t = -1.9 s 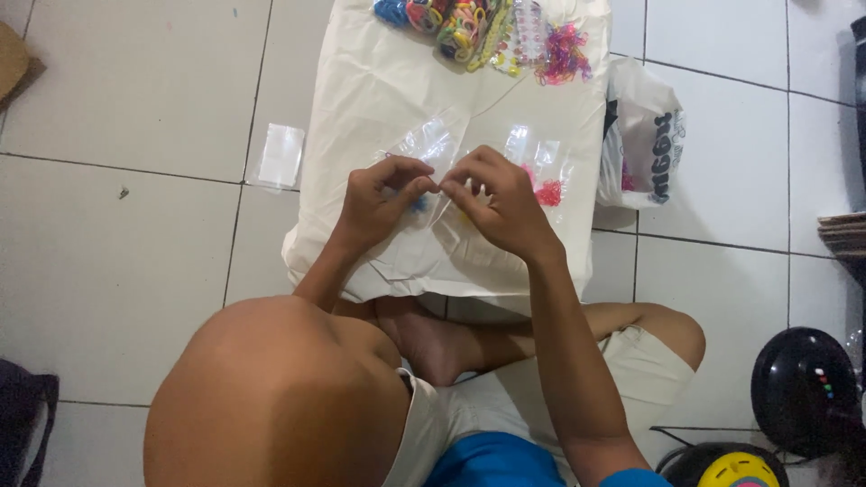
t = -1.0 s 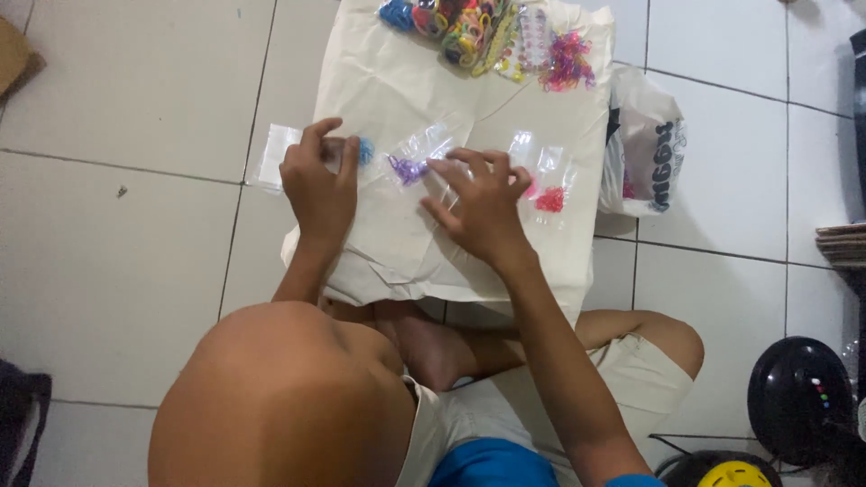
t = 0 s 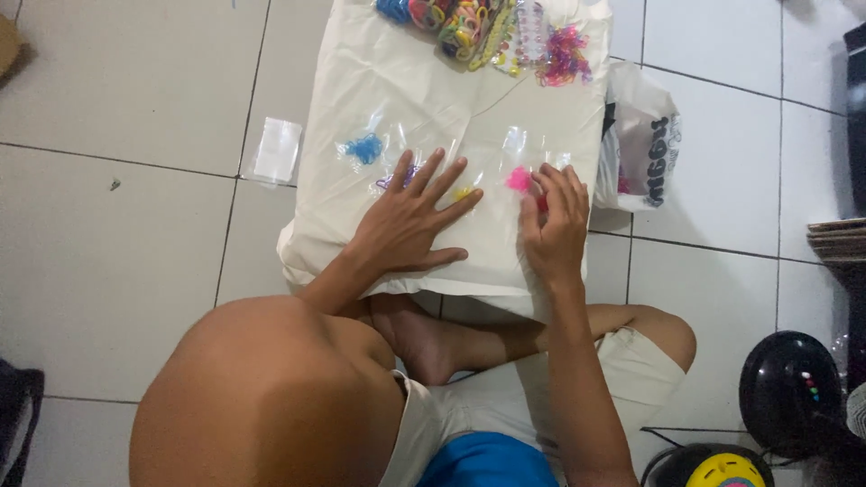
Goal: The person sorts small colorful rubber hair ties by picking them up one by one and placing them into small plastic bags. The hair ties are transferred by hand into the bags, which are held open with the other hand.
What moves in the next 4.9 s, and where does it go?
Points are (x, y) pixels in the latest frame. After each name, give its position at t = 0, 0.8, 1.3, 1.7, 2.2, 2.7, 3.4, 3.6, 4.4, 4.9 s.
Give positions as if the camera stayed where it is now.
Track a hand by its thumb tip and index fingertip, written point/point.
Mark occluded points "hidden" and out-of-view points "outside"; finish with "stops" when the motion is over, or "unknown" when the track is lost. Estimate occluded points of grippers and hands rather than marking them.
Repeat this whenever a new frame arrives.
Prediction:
left hand: (462, 256)/(479, 197) (463, 252)/(468, 184) (463, 249)/(465, 185) (463, 251)/(465, 185) (465, 258)/(466, 185) (466, 256)/(465, 185) (507, 194)/(497, 153) (513, 180)/(493, 141) (509, 163)/(505, 146) (510, 176)/(498, 162)
right hand: (526, 194)/(531, 173) (575, 90)/(604, 35) (590, 90)/(584, 72) (578, 107)/(578, 85) (581, 116)/(582, 93) (566, 110)/(569, 110) (571, 113)/(567, 110) (568, 119)/(560, 116) (550, 126)/(545, 129) (553, 113)/(555, 114)

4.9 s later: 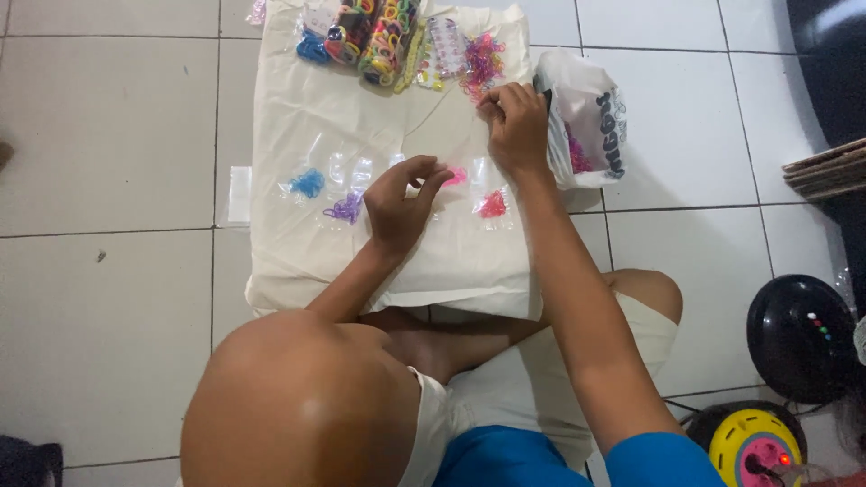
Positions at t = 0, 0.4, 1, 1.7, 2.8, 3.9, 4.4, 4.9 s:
clear bag of purple hair ties: (349, 202) (349, 202) (349, 202) (349, 202) (349, 202) (372, 199) (378, 208) (380, 208)
left hand: (446, 172)/(431, 162) (445, 172)/(433, 160) (446, 173)/(434, 161) (434, 168)/(420, 146) (338, 182)/(340, 164) (368, 176)/(346, 156) (378, 182)/(365, 170) (381, 176)/(371, 166)
right hand: (481, 104)/(483, 104) (482, 106)/(485, 105) (478, 102)/(480, 93) (476, 112)/(478, 90) (480, 113)/(482, 94) (482, 110)/(484, 96) (482, 105)/(485, 93) (399, 161)/(390, 138)

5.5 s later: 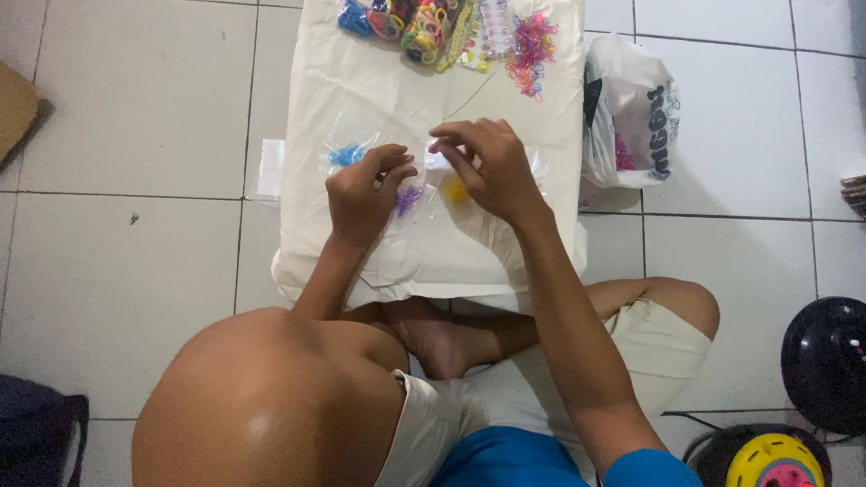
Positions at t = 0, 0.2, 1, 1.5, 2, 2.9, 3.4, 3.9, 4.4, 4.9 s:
clear bag of purple hair ties: (409, 193) (395, 172) (393, 179) (393, 179) (393, 179) (395, 183) (395, 186) stops
small purple hair tie: hidden hidden (518, 103) (518, 103) (517, 106) (502, 118) (497, 115) (408, 147) (405, 149) hidden
left hand: (409, 161)/(402, 148) (390, 153)/(372, 141) (376, 148)/(356, 126) (375, 162)/(371, 132) (379, 156)/(370, 129) (387, 151)/(372, 134) (386, 150)/(371, 139) (390, 152)/(382, 145) stops
right hand: (440, 145)/(432, 133) (490, 113)/(482, 100) (530, 107)/(534, 105) (535, 107)/(535, 98) (517, 111)/(516, 111) (513, 119)/(511, 111) (495, 109)/(498, 113) (410, 140)/(417, 139) (405, 145)/(408, 141) (409, 162)/(406, 145)

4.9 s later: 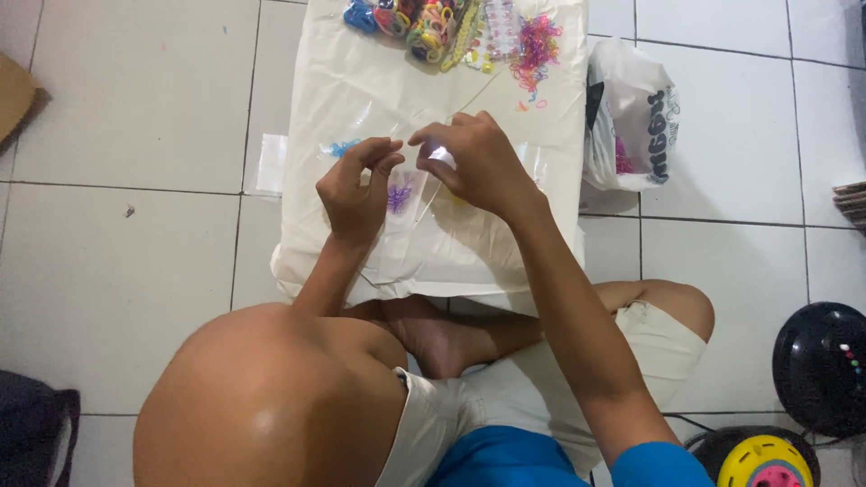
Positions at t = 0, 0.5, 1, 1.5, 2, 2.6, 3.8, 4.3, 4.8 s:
small pink hair tie: hidden hidden hidden hidden hidden (513, 121) (537, 110) stops
left hand: (399, 150)/(388, 140) (399, 153)/(385, 129) (394, 160)/(381, 124) (392, 160)/(379, 124) (392, 160)/(379, 127) (398, 154)/(380, 125) (400, 153)/(384, 132) stops
right hand: (415, 160)/(412, 143) (426, 129)/(417, 106) (526, 111)/(533, 105) (524, 114)/(527, 113) (518, 121)/(524, 99) (519, 125)/(521, 115) (540, 105)/(537, 109) (555, 109)/(559, 102) (548, 111)/(552, 101)

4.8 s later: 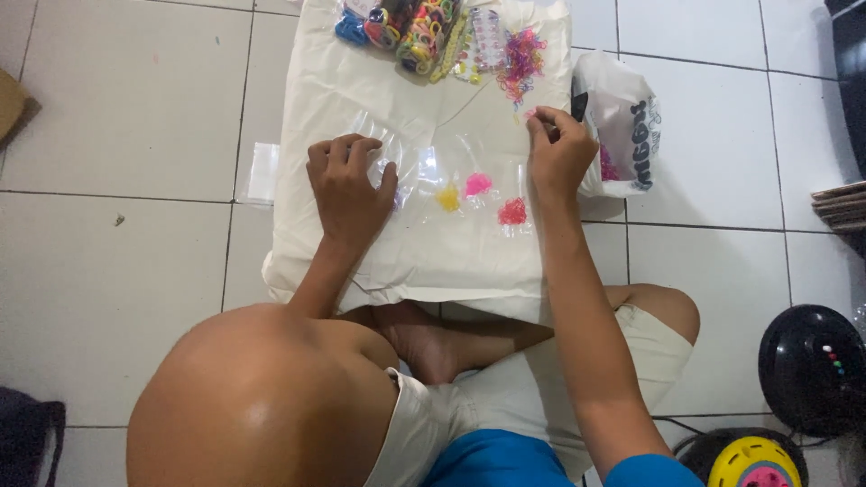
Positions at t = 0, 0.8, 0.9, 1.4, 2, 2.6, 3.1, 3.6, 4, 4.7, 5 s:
small pink hair tie: (530, 115) (523, 117) (522, 121) (513, 122) (501, 133) (499, 135) (507, 128) (492, 128) (485, 138) hidden hidden
left hand: (392, 161)/(379, 144) (388, 164)/(380, 145) (387, 166)/(381, 146) (388, 161)/(383, 138) (395, 158)/(383, 136) (464, 151)/(458, 131) (466, 140)/(464, 124) (471, 145)/(470, 126) (474, 147)/(472, 128) (473, 154)/(470, 121) (472, 162)/(465, 116)
right hand: (536, 118)/(540, 108) (530, 117)/(530, 120) (527, 118)/(529, 122) (514, 111)/(521, 118) (506, 126)/(501, 127) (500, 128)/(502, 133) (506, 121)/(507, 126) (496, 118)/(499, 124) (490, 131)/(491, 131) (515, 128)/(513, 90) (522, 229)/(517, 201)

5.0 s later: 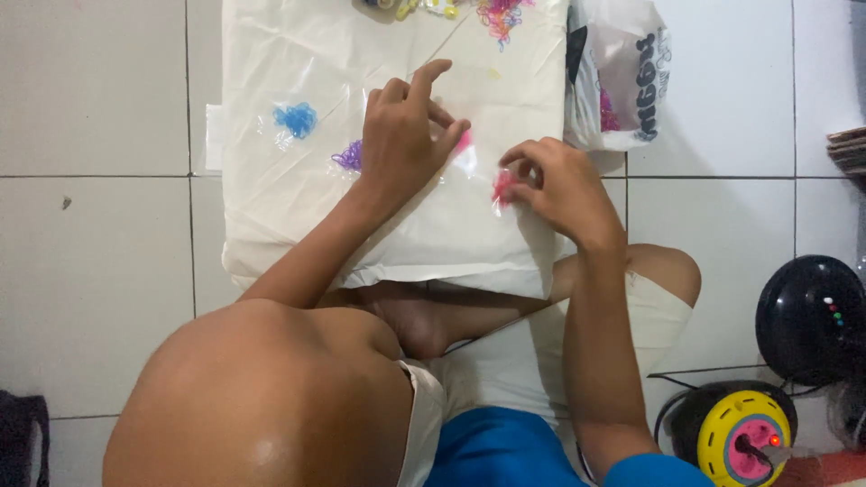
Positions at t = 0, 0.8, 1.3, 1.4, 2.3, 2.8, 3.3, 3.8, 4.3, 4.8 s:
clear bag of pink hair ties: (463, 137) (482, 93) (484, 167) (477, 174) stops
clear bag of red hair ties: (506, 185) (531, 158) (522, 161) (529, 155) (529, 155) (529, 155) (529, 155) (529, 155) (529, 155) hidden
small yellow hair tie: (494, 73) (494, 73) (494, 73) (494, 73) (467, 113) (429, 117) (427, 110) (419, 122) (422, 124) (439, 114)
left hand: (456, 122)/(447, 66) (477, 163)/(478, 115) (473, 216)/(477, 184) (465, 187)/(467, 166) (422, 141)/(382, 97) (435, 134)/(384, 93) (404, 127)/(404, 129) (419, 130)/(415, 130) (412, 129)/(409, 128) (420, 135)/(414, 133)
right hand: (513, 197)/(507, 166) (532, 163)/(541, 143) (528, 151)/(537, 136) (531, 117)/(537, 99) (475, 112)/(474, 115) (431, 122)/(434, 124) (430, 117)/(431, 116) (415, 129)/(417, 125) (416, 126)/(418, 124) (442, 115)/(442, 116)

